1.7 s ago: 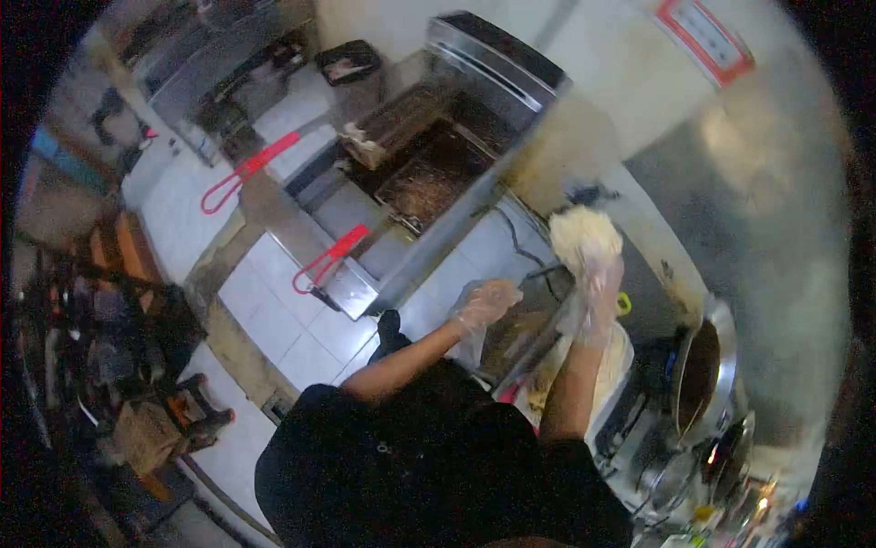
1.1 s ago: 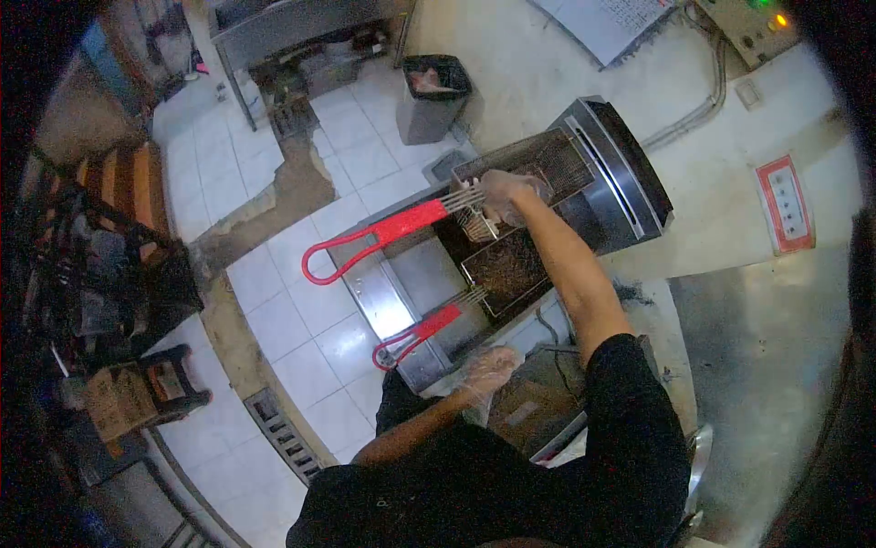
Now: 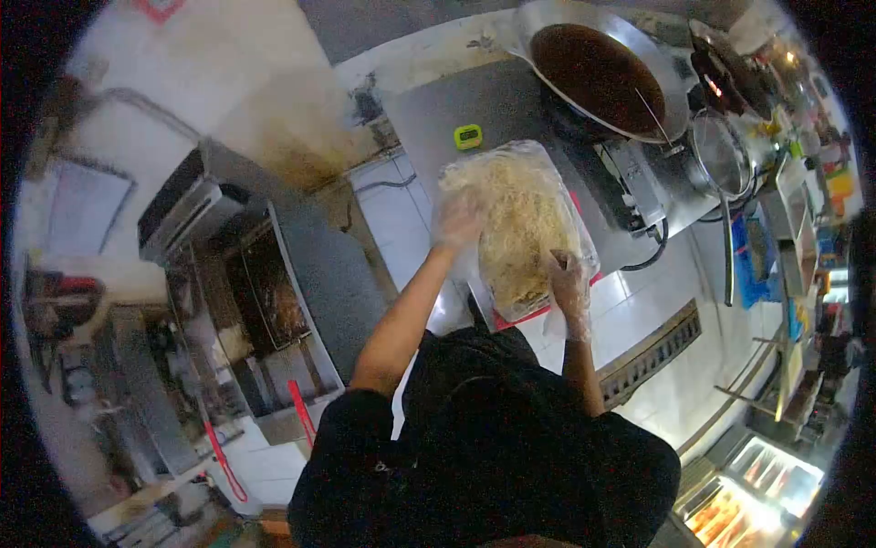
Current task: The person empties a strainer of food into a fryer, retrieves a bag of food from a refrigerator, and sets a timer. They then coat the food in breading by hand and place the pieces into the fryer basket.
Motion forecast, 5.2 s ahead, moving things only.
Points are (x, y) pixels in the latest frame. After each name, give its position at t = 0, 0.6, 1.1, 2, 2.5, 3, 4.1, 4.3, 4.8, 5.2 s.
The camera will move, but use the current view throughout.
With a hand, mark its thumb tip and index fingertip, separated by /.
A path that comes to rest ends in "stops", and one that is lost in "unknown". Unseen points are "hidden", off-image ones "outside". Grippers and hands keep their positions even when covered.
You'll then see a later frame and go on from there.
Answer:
handful of breaded chicken pieces: hidden hidden hidden (538, 224) (536, 224) (538, 221) (557, 216) (541, 207) (553, 220) (543, 211)
left hand: (486, 207)/(477, 194) (500, 163)/(493, 168) (514, 164)/(502, 163) (538, 201)/(522, 194) (521, 182)/(513, 171) (516, 192)/(512, 171) (517, 213)/(500, 198) (529, 222)/(515, 190) (499, 205)/(494, 185) (483, 211)/(486, 200)
right hand: (554, 261)/(556, 254) (551, 254)/(554, 245) (553, 258)/(553, 247) (536, 245)/(551, 219) (526, 248)/(527, 238) (530, 249)/(531, 249) (557, 231)/(548, 220) (540, 234)/(542, 222) (553, 247)/(549, 226) (543, 234)/(540, 221)

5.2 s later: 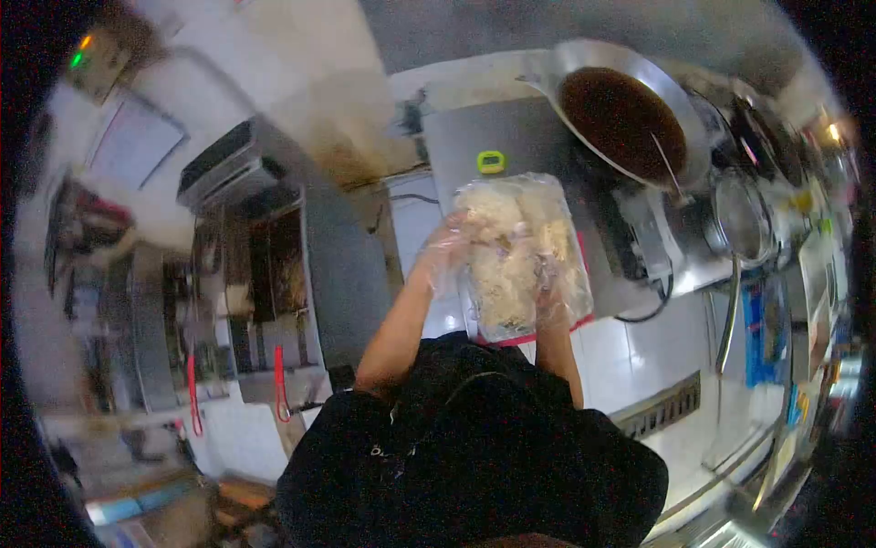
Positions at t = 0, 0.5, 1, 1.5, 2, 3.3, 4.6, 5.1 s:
handful of breaded chicken pieces: (542, 242) (341, 222) (192, 268) (232, 277) stops
breaded chicken cutlet: hidden hidden hidden hidden hidden (561, 227) (551, 273) (523, 231)
left hand: (480, 227)/(487, 220) (350, 273)/(348, 260) (282, 322)/(286, 316) (285, 320)/(286, 314) (310, 298)/(314, 292) (518, 253)/(512, 238) (510, 222)/(510, 208) (449, 234)/(452, 229)
right hand: (536, 262)/(537, 251) (343, 219)/(346, 203) (188, 270)/(195, 263) (227, 275)/(229, 267) (189, 264)/(203, 257) (576, 240)/(574, 226) (559, 268)/(553, 257) (535, 233)/(539, 219)

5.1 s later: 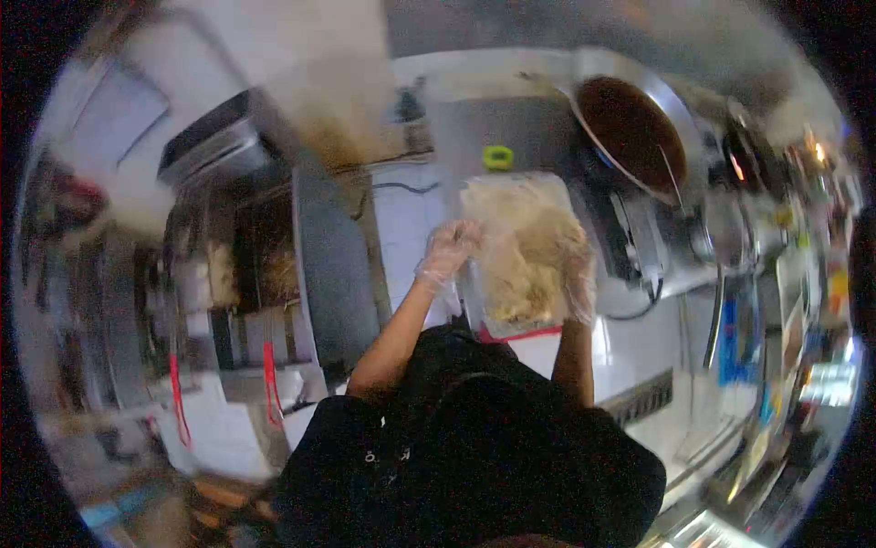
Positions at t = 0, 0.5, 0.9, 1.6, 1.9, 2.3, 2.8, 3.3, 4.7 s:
breaded chicken cutlet: (550, 238) (174, 215) (196, 218) (212, 243) stops
breaded chicken cutlet: hidden hidden hidden hidden hidden hidden (523, 269) (523, 250) (554, 202)
left hand: (476, 236)/(478, 231) (322, 302)/(332, 292) (306, 309)/(308, 301) (324, 300)/(325, 283) (280, 304)/(272, 304) (390, 266)/(396, 259) (509, 275)/(505, 254) (507, 278)/(492, 251) (400, 267)/(400, 255)
right hand: (565, 242)/(565, 228) (180, 205)/(185, 196) (190, 215)/(194, 208) (204, 249)/(210, 240) (159, 257)/(163, 245) (427, 205)/(429, 191) (526, 276)/(538, 258) (540, 260)/(536, 228) (560, 219)/(557, 205)

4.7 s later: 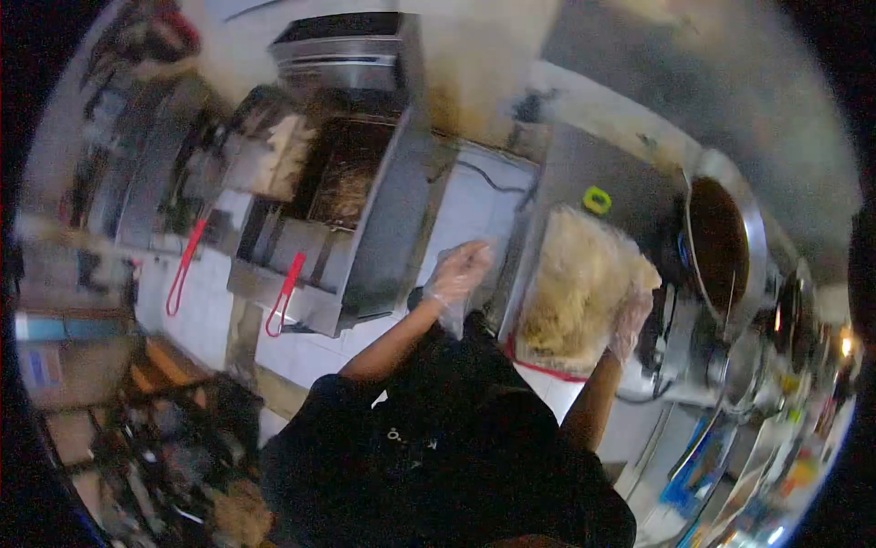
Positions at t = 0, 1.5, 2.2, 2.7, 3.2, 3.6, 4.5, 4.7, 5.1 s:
breaded chicken cutlet: (635, 275) (296, 120) stops
breaded chicken cutlet: hidden hidden (562, 333) (567, 330) (597, 327) (619, 322) (611, 323) (593, 329) (604, 330)
left hand: (481, 256)/(486, 246) (396, 225)/(401, 217) (555, 316)/(570, 290) (564, 311)/(573, 289) (575, 289)/(573, 282) (574, 288)/(574, 276) (571, 308)/(577, 273) (573, 304)/(579, 279) (579, 289)/(579, 279)
right hand: (631, 292)/(635, 279) (294, 93)/(312, 89) (570, 346)/(588, 326) (579, 347)/(599, 331) (602, 335)/(616, 323) (617, 326)/(625, 319) (609, 322)/(617, 314) (598, 320)/(604, 312) (610, 330)/(620, 312)

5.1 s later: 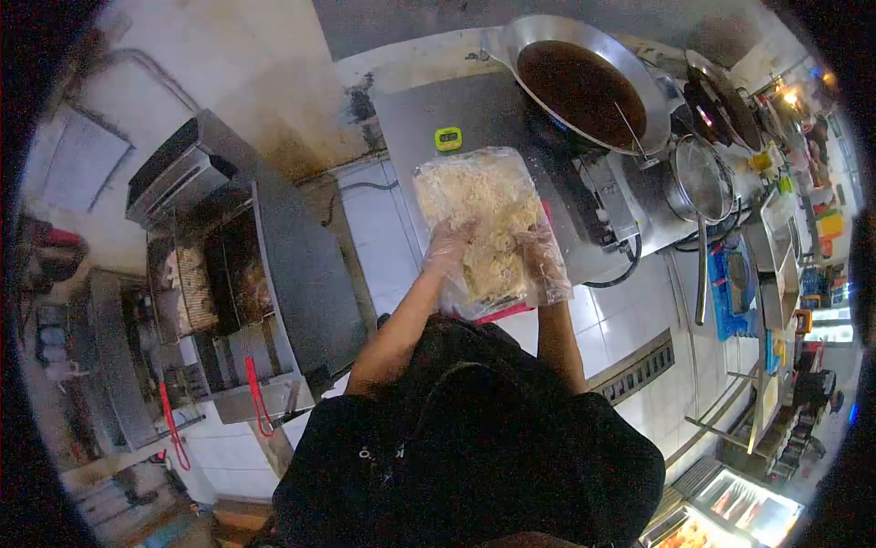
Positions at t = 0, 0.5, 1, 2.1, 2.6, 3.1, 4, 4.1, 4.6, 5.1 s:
breaded chicken cutlet: (526, 244) (418, 204) (144, 246) (171, 245) (171, 245) (171, 245) (171, 245) (171, 245) (171, 245) hidden
breaded chicken cutlet: (482, 242) (386, 229) (264, 301) (170, 225) hidden hidden hidden hidden (160, 247) hidden
breaded chicken cutlet: hidden hidden hidden hidden hidden hidden (501, 230) (498, 226) (463, 209) (140, 278)
left hand: (473, 227)/(469, 217) (372, 248)/(369, 230) (236, 317)/(239, 308) (154, 322)/(154, 318) (202, 285)/(207, 276) (428, 258)/(431, 252) (485, 240)/(481, 213) (488, 234)/(488, 213) (399, 224)/(400, 205) (290, 286)/(288, 273)
right hand: (526, 240)/(529, 217) (429, 226)/(424, 216) (145, 246)/(148, 236) (152, 229)/(155, 223) (149, 228)/(156, 220) (514, 249)/(522, 239) (529, 224)/(528, 208) (521, 219)/(520, 201) (483, 202)/(487, 190) (143, 270)/(150, 257)

